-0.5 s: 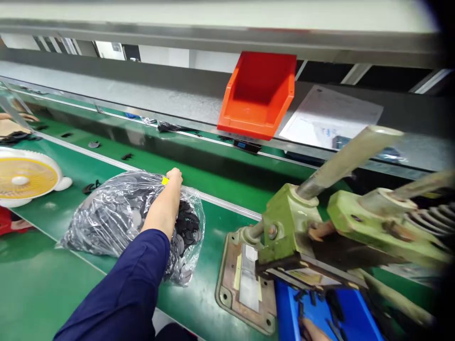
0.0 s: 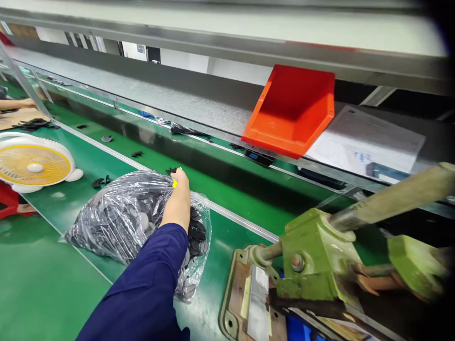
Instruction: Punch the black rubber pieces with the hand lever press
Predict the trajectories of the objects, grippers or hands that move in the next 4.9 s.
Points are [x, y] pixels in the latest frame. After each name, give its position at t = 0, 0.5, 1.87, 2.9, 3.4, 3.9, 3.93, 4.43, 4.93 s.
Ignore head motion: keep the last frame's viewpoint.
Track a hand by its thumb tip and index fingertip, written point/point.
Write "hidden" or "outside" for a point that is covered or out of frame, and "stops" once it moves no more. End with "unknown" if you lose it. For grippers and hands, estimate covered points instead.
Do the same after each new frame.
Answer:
small black strip: hidden hidden outside [263, 294] [261, 294] hidden hidden hidden hidden
left hand: [182, 167]/[178, 168] [212, 186]/[206, 177] outside [253, 295]/[258, 299] [249, 295]/[260, 302] [221, 262]/[228, 259] [214, 253]/[220, 249] [192, 234]/[197, 231] [198, 227]/[200, 224]

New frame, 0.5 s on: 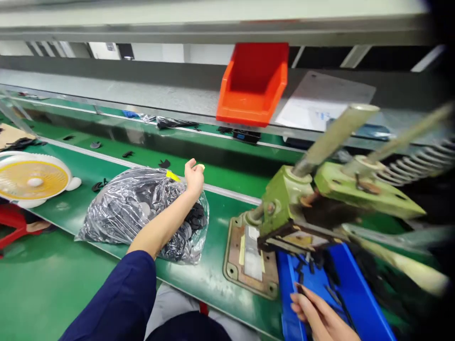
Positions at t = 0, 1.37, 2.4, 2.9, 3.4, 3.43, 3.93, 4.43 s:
tape-wrapped press lever: [405, 265] [405, 265] [405, 265] [383, 288] [360, 310] [359, 312] [350, 307] [347, 306]
small black strip: hidden [252, 309] [255, 245] [254, 244] hidden hidden hidden hidden
left hand: [200, 167]/[194, 161] [245, 306]/[251, 304] [247, 246]/[253, 250] [244, 247]/[254, 251] [218, 229]/[225, 225] [212, 223]/[217, 220] [192, 213]/[196, 210] [195, 206]/[197, 203]

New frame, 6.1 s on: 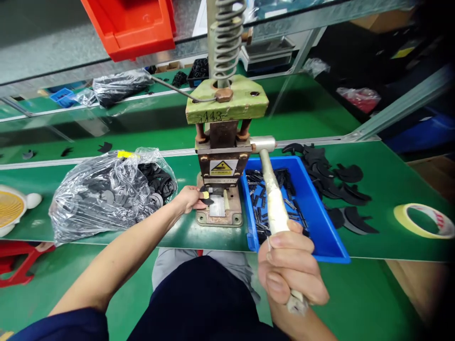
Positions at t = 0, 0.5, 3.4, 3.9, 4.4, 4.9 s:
tape-wrapped press lever: [277, 210] hidden [279, 211] [393, 181] [371, 170] [371, 170]
curved black rubber piece: [206, 199] [204, 198] [204, 193] [210, 195] [203, 213] [203, 221]
left hand: [208, 197]/[205, 193] [207, 197]/[208, 192] [207, 192]/[202, 190] [207, 193]/[198, 190] [193, 221]/[195, 211] [192, 226]/[199, 223]

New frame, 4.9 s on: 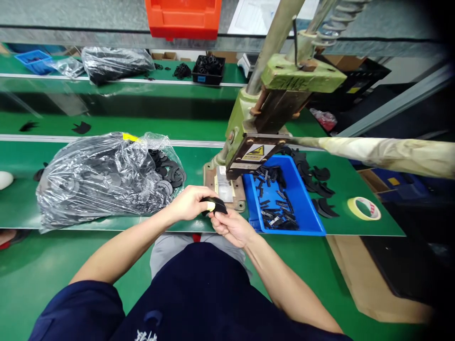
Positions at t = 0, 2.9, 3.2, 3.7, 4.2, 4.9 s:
curved black rubber piece: [215, 206] [129, 127] stops
small black strip: hidden hidden [243, 204] [236, 211] [233, 213] [229, 196]
left hand: [217, 205]/[221, 203] [211, 174]/[210, 171] [243, 212]/[238, 205] [231, 212]/[235, 210] [227, 215]/[230, 212] [218, 194]/[221, 195]
right hand: [216, 214]/[211, 216] [276, 193]/[279, 188] [251, 198]/[256, 192] [241, 215]/[240, 209] [238, 218]/[243, 210] [240, 205]/[243, 194]

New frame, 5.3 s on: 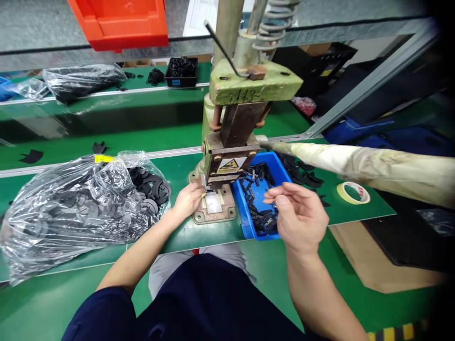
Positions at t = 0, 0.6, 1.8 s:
tape-wrapped press lever: [359, 164] hidden [278, 200]
left hand: [203, 193]/[208, 193] [200, 198]/[211, 195] [167, 186]/[162, 185]

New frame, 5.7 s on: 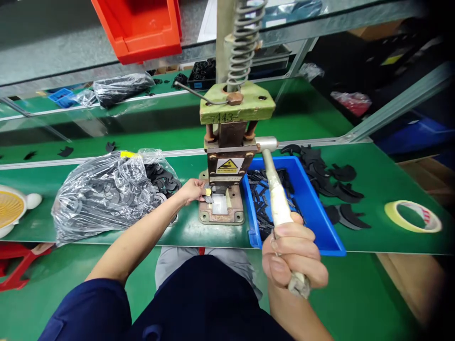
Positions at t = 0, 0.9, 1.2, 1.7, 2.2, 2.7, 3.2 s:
left hand: [212, 193]/[204, 191] [208, 197]/[205, 192] [211, 197]/[206, 191] [156, 339]/outside unknown
right hand: [274, 250]/[282, 263] [270, 249]/[286, 264] [273, 249]/[287, 265] [275, 253]/[302, 269] [281, 256]/[301, 267] [273, 253]/[303, 266] [276, 252]/[286, 266]

